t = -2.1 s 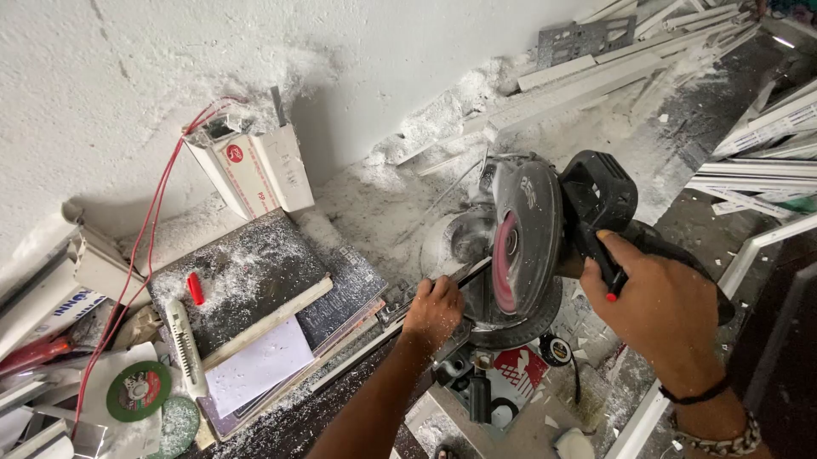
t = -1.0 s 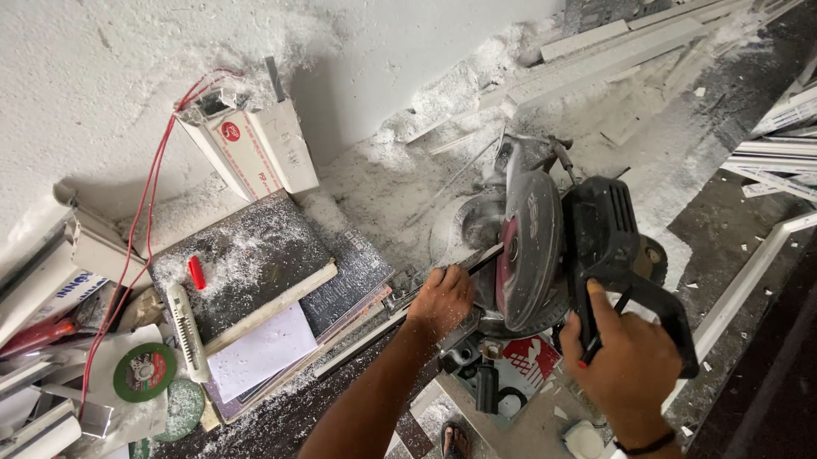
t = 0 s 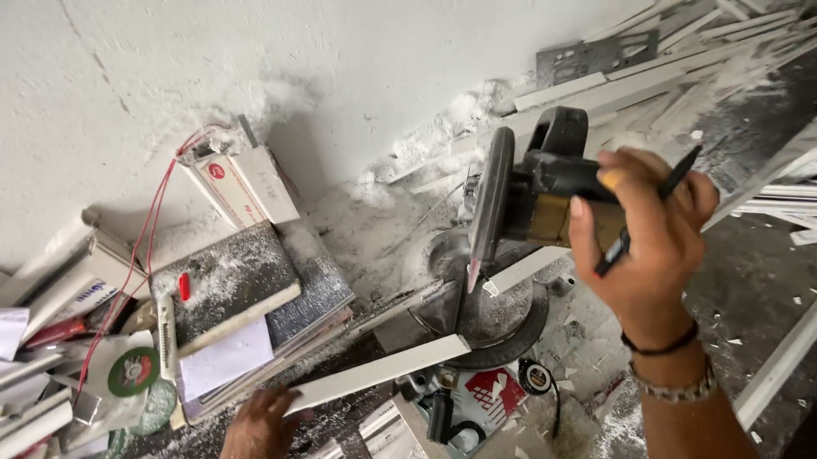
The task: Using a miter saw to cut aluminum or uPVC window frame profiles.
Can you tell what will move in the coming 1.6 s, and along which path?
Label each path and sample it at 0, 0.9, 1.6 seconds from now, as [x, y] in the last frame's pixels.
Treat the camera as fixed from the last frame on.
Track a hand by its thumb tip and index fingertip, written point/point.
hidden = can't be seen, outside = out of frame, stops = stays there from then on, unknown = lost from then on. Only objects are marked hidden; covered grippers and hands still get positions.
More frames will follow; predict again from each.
miter saw head with black handle: [549, 191] [552, 232] [552, 232]
short white uPVC profile strip: [370, 374] [339, 387] [336, 398]
black pen with red end: [648, 210] [496, 287] [490, 281]
left hand: [302, 408]/[297, 390] [273, 450]/[269, 418] [271, 458]/[266, 428]
right hand: [582, 190]/[600, 170] [485, 274]/[496, 267] [477, 276]/[492, 280]

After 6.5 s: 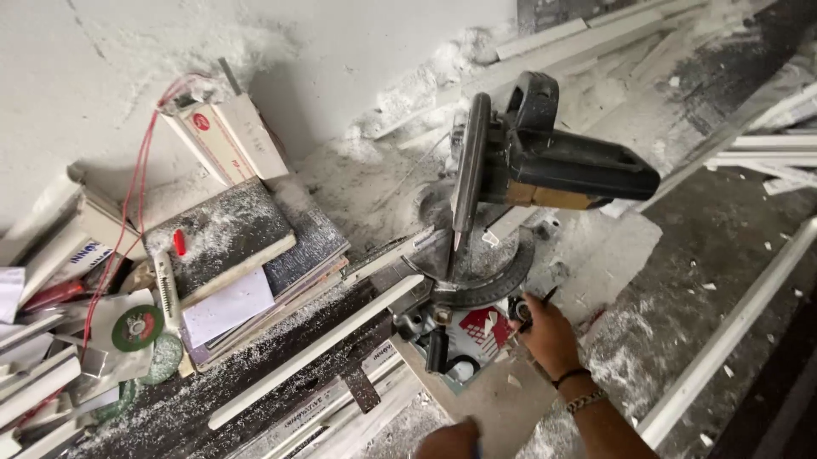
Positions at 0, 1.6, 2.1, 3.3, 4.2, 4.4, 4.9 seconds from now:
black pen with red end: [536, 310] [393, 306] [395, 293] [398, 287] [346, 372] [290, 408] [234, 405]
black and silver tape measure: [521, 310] [184, 454] [182, 437] [177, 436] hidden hidden hidden
left hand: outside/[498, 430] [193, 443]/[187, 440] [196, 430]/[193, 424] [197, 423]/[192, 424] [183, 440]/[189, 443] [189, 439]/[199, 439] [201, 440]/[205, 438]
right hand: [512, 321]/[527, 295] [378, 296]/[381, 298] [382, 285]/[385, 286] [382, 280]/[387, 282] [324, 358]/[307, 364] [257, 402]/[245, 401] [213, 429]/[209, 402]

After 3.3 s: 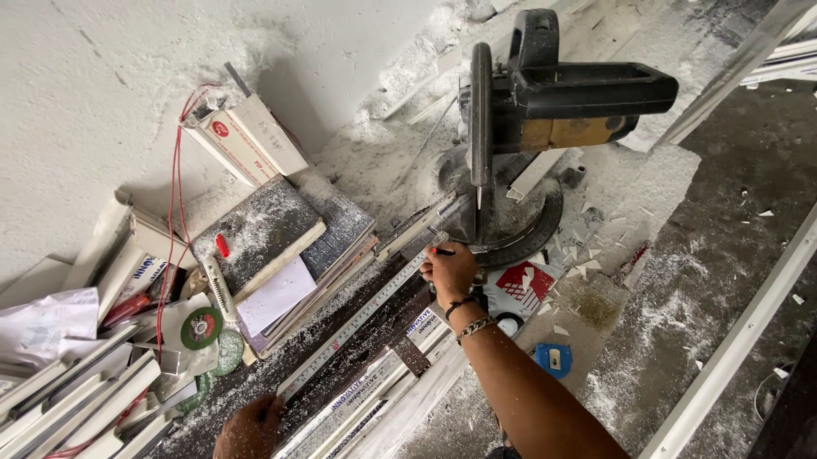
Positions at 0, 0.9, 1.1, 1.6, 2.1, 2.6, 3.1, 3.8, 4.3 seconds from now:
black pen with red end: [443, 252] [409, 333] [364, 369] [313, 373] [337, 374] [386, 392] [423, 305] [416, 296] [413, 296]
left hand: [281, 398]/[276, 401] [272, 413]/[277, 416] [277, 412]/[285, 412] [287, 411]/[290, 410] [283, 407]/[281, 420] [272, 420]/[272, 431] [293, 402]/[288, 412] [296, 381]/[293, 379] [296, 380]/[296, 381]
right hand: [426, 248]/[431, 249] [386, 322]/[370, 331] [334, 366]/[322, 368] [299, 395]/[291, 372] [319, 377]/[305, 359] [355, 376]/[351, 367] [401, 302]/[398, 313] [397, 297]/[398, 310] [394, 298]/[394, 308]

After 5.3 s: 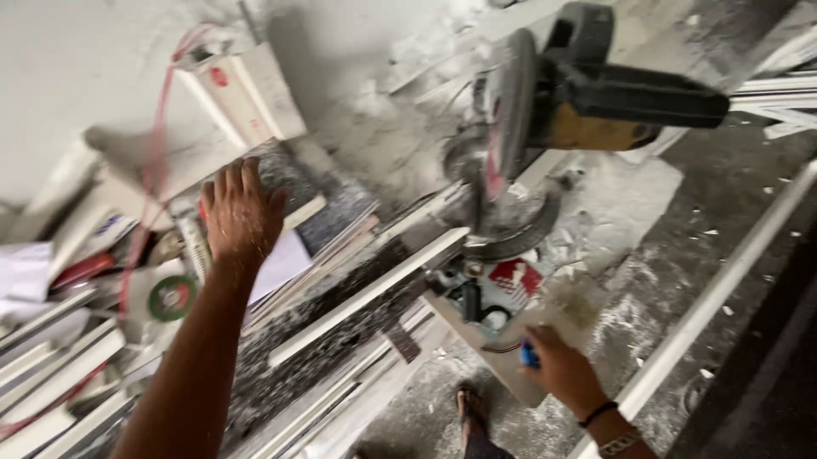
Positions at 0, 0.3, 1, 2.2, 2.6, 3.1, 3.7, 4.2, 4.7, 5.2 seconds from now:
black pen with red end: [498, 314] [525, 323] hidden [463, 254] [471, 242] [475, 240] [478, 237] [479, 233] [477, 228] [454, 256]
black and silver tape measure: [249, 189] [265, 175] stops
blue tape measure: [529, 354] [525, 360] [402, 428] [237, 392] [253, 367] [255, 361] [252, 356] hidden hidden hidden
left hand: [290, 194]/[258, 170] [439, 341]/[443, 317] [413, 425]/[395, 392] [255, 382]/[255, 389] [277, 356]/[270, 368] [279, 349]/[271, 359] [276, 347]/[270, 352] [274, 348]/[269, 360] [272, 349]/[267, 360] [274, 355]/[271, 367]
right hand: [520, 369]/[524, 327] [510, 351]/[513, 345] [395, 389]/[394, 408] [442, 244]/[441, 257] [451, 230]/[450, 237] [452, 227]/[454, 233] [453, 228]/[455, 233] [453, 226]/[456, 230] [452, 224]/[455, 231] [440, 244]/[438, 254]

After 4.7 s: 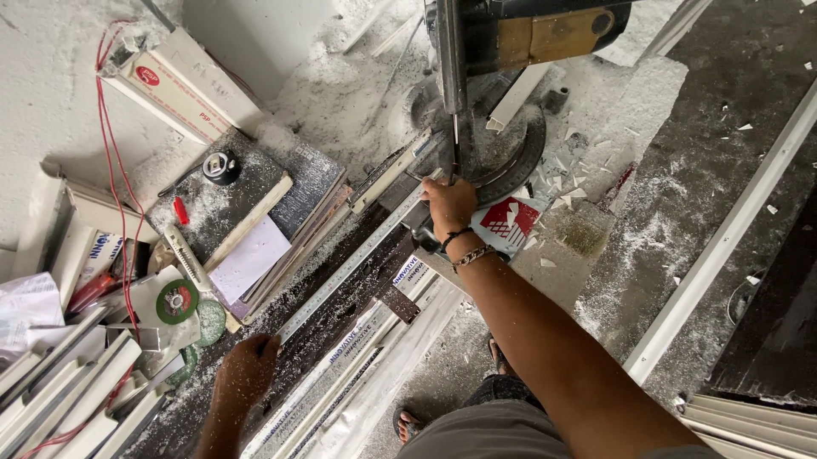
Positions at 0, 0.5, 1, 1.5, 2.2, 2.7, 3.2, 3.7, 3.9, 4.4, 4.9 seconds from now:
short white uPVC profile strip: [357, 256] [357, 256] [357, 256] [357, 256] [357, 256] [357, 256] [357, 256] [343, 282] [338, 292] [293, 326] [302, 325]
black pen with red end: [452, 177] [431, 211] [330, 328] [305, 345] [309, 351] [310, 349] [311, 346] [401, 360] [444, 361] [521, 312] [560, 248]
left hand: [277, 340]/[277, 350] [277, 345]/[279, 356] [283, 358]/[286, 364] [291, 350]/[289, 357] [297, 343]/[295, 353] [299, 348]/[297, 358] [303, 349]/[300, 360] [290, 351]/[279, 393] [278, 355]/[268, 393] [446, 306]/[423, 297] [373, 309]/[344, 277]
right hand: [425, 179]/[430, 185] [415, 202]/[415, 213] [325, 317]/[318, 330] [289, 349]/[281, 337] [290, 358]/[289, 357] [291, 354]/[291, 356] [293, 354]/[295, 355] [371, 366]/[376, 368] [423, 364]/[422, 360] [498, 294]/[484, 293] [539, 263]/[546, 241]

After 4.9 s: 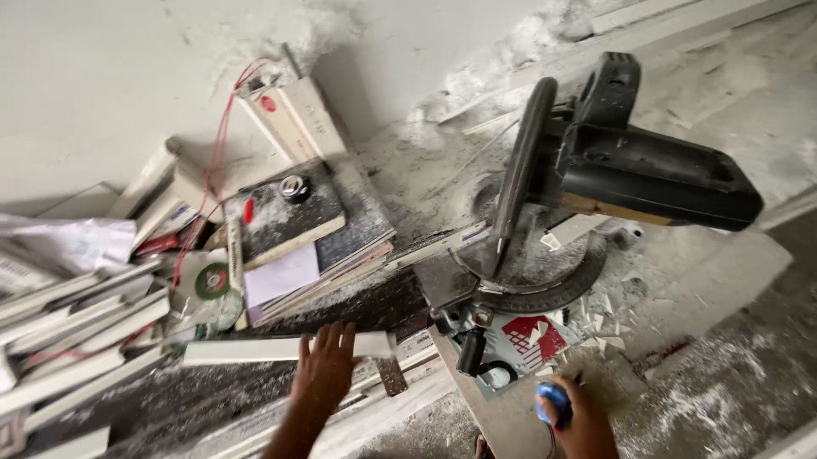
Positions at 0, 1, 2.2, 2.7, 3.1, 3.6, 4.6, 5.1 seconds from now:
short white uPVC profile strip: [288, 348] [319, 372] [404, 274] [401, 271] [401, 269] [403, 270] stops
black pen with red end: [571, 393] hidden [594, 152] [606, 154] [604, 154] [601, 153] [595, 167] [583, 205]
right hand: [542, 397]/[560, 376] [355, 375]/[364, 364] [570, 142]/[599, 138] [584, 146]/[612, 139] [580, 143]/[609, 137] [576, 137]/[604, 131] [568, 160]/[597, 146] [552, 185]/[582, 162]

